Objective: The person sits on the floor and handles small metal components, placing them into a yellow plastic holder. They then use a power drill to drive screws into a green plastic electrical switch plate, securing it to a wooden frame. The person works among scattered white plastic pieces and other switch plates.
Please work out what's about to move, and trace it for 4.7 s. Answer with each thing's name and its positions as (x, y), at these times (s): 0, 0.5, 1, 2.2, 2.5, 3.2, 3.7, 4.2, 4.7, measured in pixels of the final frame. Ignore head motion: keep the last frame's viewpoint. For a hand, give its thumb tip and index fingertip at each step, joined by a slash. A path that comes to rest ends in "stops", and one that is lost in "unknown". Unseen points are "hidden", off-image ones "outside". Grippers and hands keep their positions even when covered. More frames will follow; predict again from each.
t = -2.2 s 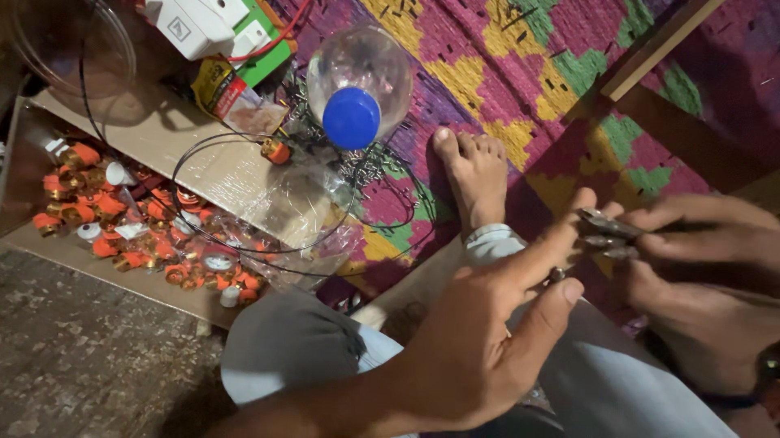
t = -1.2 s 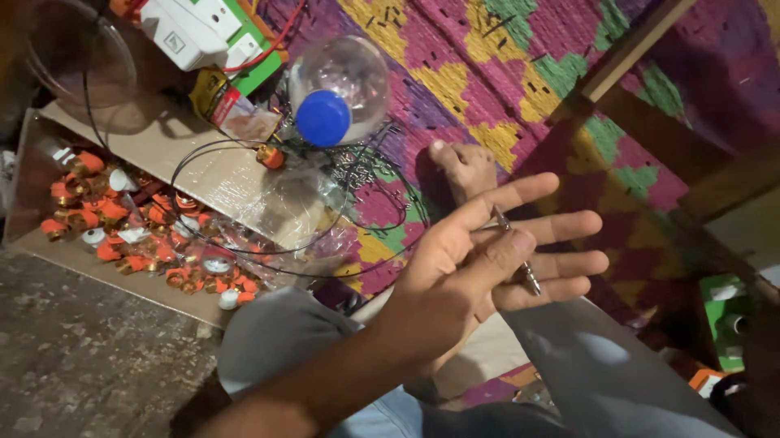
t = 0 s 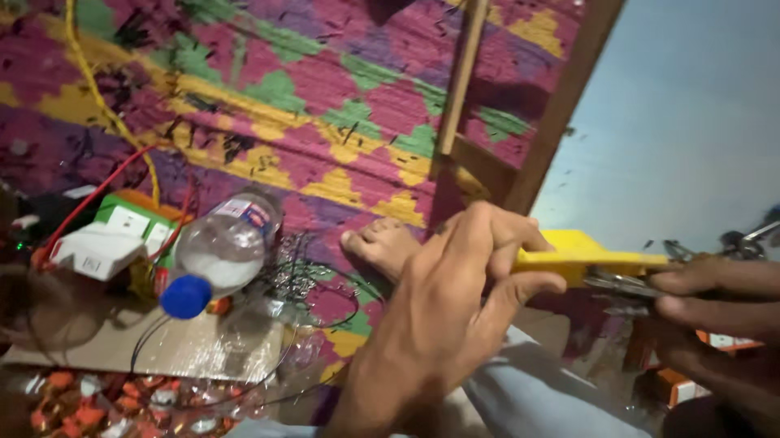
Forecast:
yellow plastic bit holder: (583, 255) (498, 275) (485, 290) (455, 253) (460, 273) (448, 245) stops
bunch of metal drill bits: (622, 286) (561, 317) hidden (474, 286) (504, 306) (571, 261) (523, 269) (510, 277) (477, 275)
left hand: (552, 273)/(529, 235) (485, 309)/(453, 294) (471, 313)/(440, 301) (432, 288)/(426, 269) (441, 287)/(438, 269) (424, 285)/(427, 278) (423, 283)/(411, 303) (420, 285)/(401, 306) (428, 283)/(428, 275)
right hand: (654, 337)/(667, 320) (605, 357)/(599, 330) (579, 350)/(563, 329) (523, 324)/(491, 286) (569, 344)/(533, 319) (628, 298)/(624, 297) (554, 334)/(548, 292) (558, 332)/(531, 293) (530, 308)/(502, 276)

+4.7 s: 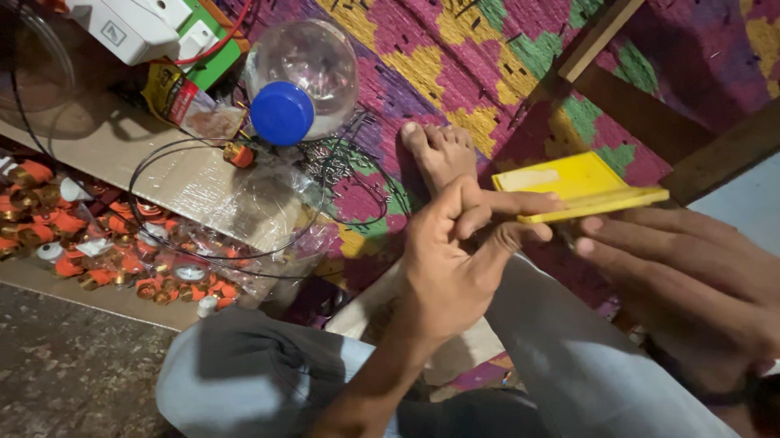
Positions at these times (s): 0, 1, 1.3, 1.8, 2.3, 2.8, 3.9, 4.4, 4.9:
yellow plastic bit holder: (580, 190) (578, 185) (562, 172) (540, 170) (393, 244) (385, 227) (333, 216) (49, 222) outside
bunch of metal drill bits: (570, 234) (606, 214) hidden hidden hidden hidden hidden hidden hidden
left hand: (534, 224)/(526, 214) (534, 209)/(477, 227) (516, 205)/(460, 218) (501, 199)/(450, 217) (363, 275)/(351, 258) (353, 257)/(339, 257) (273, 262)/(248, 290) (14, 265)/outside unknown
right hand: (615, 290)/(607, 246) (626, 253)/(632, 231) (609, 235)/(609, 203) (516, 231)/(516, 208) (455, 190)/(450, 179) (502, 126)/(508, 107) (403, 180)/(389, 149) (537, 112)/(547, 84) (773, 116)/(741, 107)

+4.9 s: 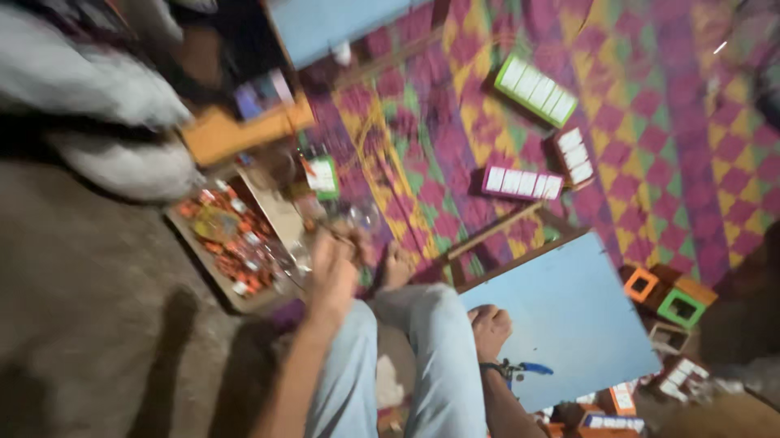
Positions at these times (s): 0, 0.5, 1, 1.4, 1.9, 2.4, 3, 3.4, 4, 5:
left hand: (342, 237)/(349, 235) (557, 270)/(574, 267) outside outside outside outside outside unknown
right hand: (471, 298)/(472, 296) (608, 345)/(573, 320) outside (736, 303)/(720, 308) outside outside unknown

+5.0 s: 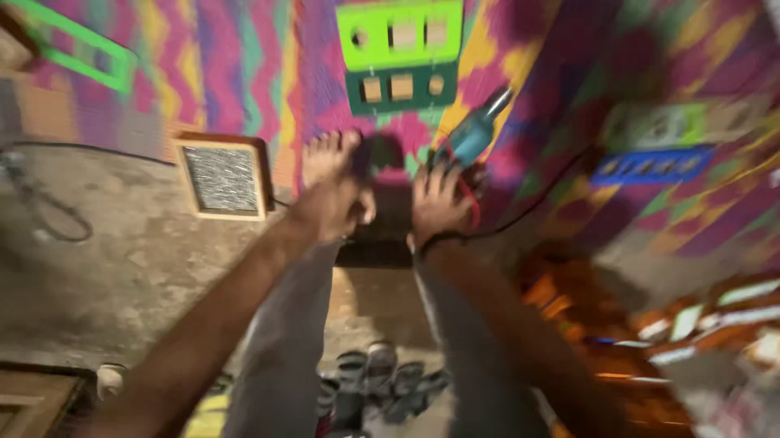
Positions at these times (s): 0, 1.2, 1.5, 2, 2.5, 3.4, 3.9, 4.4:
teal power drill: (473, 134) (492, 139) (499, 147) (491, 152) (491, 148) (467, 127) (440, 169) (412, 171)
left hand: (348, 197)/(360, 198) (373, 183)/(385, 181) (414, 121)/(421, 117) (442, 161)/(446, 156) (427, 209)/(433, 213) (401, 195)/(409, 195) (412, 196)/(421, 191) (381, 203)/(395, 202)
right hand: (414, 229)/(426, 176) (493, 192)/(506, 170) (487, 183)/(514, 156) (502, 160)/(531, 143) (485, 156)/(502, 149) (447, 132)/(478, 101) (419, 178)/(429, 141) (442, 173)/(433, 141)

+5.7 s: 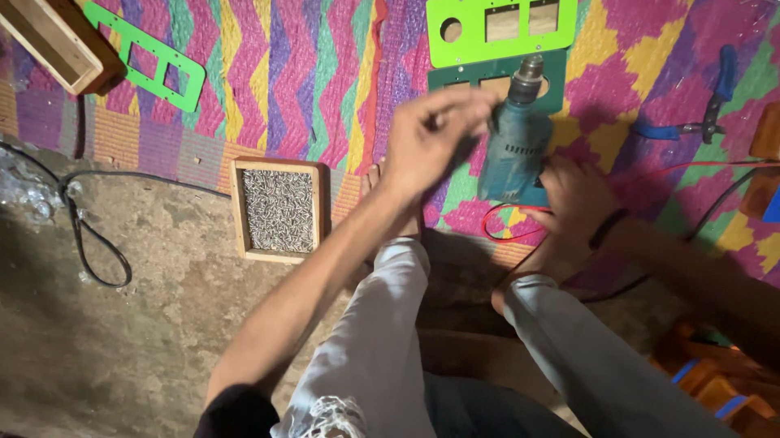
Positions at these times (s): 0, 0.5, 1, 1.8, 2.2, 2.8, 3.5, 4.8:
single metal screwdriver bit: hidden (490, 159) (488, 201) hidden hidden hidden hidden hidden
teal power drill: (517, 140) (505, 196) (514, 220) (516, 256) (509, 248) (509, 232) (524, 205) (529, 198)
left hand: (483, 111)/(492, 100) (479, 143)/(499, 147) (483, 194)/(503, 189) (500, 218)/(515, 218) (498, 222)/(514, 221) (499, 271)/(503, 274) (477, 218)/(488, 214) (475, 230)/(494, 226)
right hand: (529, 217)/(539, 173) (543, 212)/(540, 180) (531, 229)/(527, 176) (564, 227)/(530, 199) (543, 230)/(526, 182) (535, 211)/(505, 179) (560, 218)/(542, 184) (567, 213)/(541, 184)

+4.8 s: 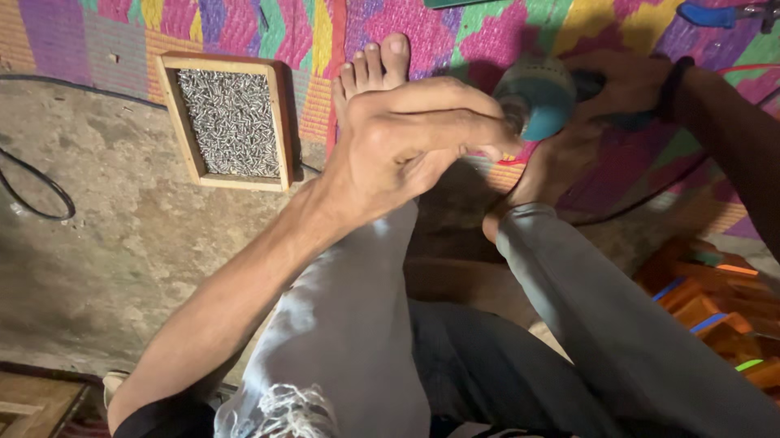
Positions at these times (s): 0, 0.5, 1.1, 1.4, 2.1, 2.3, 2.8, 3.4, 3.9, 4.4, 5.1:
single metal screwdriver bit: hidden (500, 124) (496, 102) (510, 103) (500, 94) (492, 60) (512, 53) (487, 43) (485, 39) (501, 44) (489, 51)
teal power drill: (536, 100) (526, 112) (496, 98) (506, 100) (500, 93) (492, 61) (507, 57) (488, 48) (486, 49) (499, 52) (489, 57)
left hand: (474, 135)/(500, 128) (545, 148)/(549, 86) (547, 96)/(526, 87) (551, 99)/(532, 82) (541, 84)/(525, 78) (532, 51)/(505, 57) (541, 43)/(516, 49) (515, 36)/(493, 43) (520, 29)/(491, 43) (540, 34)/(501, 49) (532, 41)/(498, 51)
right hand: (573, 123)/(547, 87) (562, 126)/(564, 98) (382, 51)/(355, 42) (397, 40)/(381, 51) (444, 79)/(446, 60) (481, 98)/(478, 54) (462, 97)/(472, 59) (453, 110)/(463, 11) (489, 112)/(465, 70) (493, 116)/(477, 84) (485, 111)/(476, 62)

